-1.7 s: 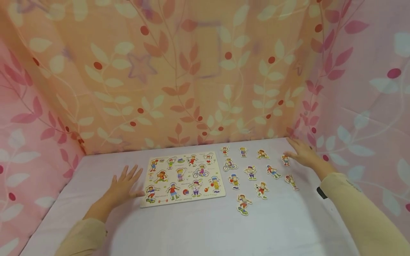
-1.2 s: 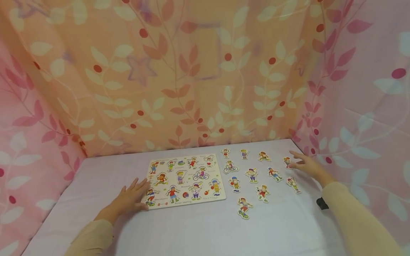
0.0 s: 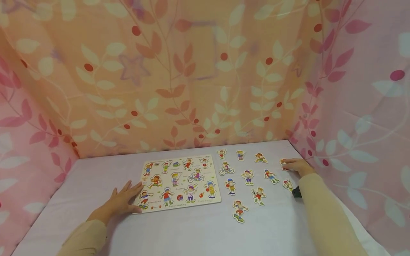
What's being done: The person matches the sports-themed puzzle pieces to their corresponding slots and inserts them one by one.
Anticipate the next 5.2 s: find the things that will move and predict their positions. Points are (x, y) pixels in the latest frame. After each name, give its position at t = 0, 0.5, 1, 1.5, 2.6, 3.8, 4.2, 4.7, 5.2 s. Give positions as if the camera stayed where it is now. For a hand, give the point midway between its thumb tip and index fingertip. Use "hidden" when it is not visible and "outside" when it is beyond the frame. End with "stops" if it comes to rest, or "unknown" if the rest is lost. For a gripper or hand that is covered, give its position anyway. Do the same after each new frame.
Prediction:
puzzle piece of child in orange top and blue trousers: (284, 164) (285, 164) (288, 164) (287, 164) (276, 163) (253, 161) (243, 161) (233, 160) (220, 163)
right hand: (285, 165) (286, 164) (290, 164) (287, 163) (276, 163) (252, 161) (243, 161) (231, 160) (219, 162)

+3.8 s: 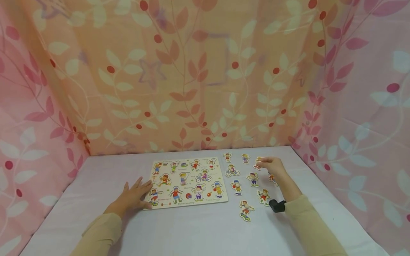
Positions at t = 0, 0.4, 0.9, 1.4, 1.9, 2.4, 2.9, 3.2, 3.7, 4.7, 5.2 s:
puzzle piece of child in orange top and blue trousers: (259, 163) (250, 162) (240, 161) (228, 163) (221, 164) (212, 165) (202, 163) (195, 163) (184, 163) (170, 164) (159, 166)
right hand: (258, 163) (249, 163) (238, 162) (227, 163) (219, 164) (210, 165) (200, 164) (192, 164) (181, 164) (166, 165) (157, 167)

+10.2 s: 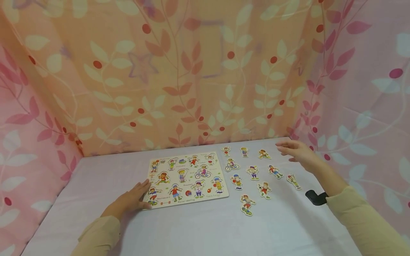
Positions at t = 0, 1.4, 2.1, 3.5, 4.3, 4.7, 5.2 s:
puzzle piece of child in green with racket: (294, 182) (294, 182) (294, 182) (281, 176) (264, 172) (255, 171) (245, 171)
right hand: (276, 147) (293, 182) (294, 184) (278, 177) (261, 174) (253, 172) (243, 171)

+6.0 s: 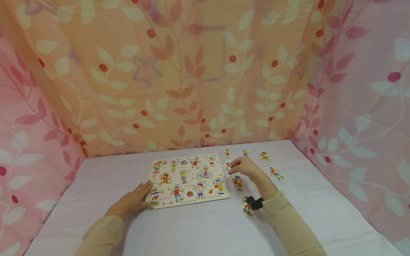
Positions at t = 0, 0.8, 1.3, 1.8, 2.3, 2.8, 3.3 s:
puzzle piece of child in green with racket: (229, 169) (212, 168) (198, 163) (187, 163) (182, 163) (174, 165) (174, 166)
right hand: (228, 171) (209, 170) (196, 164) (184, 164) (178, 164) (173, 165) (172, 169)

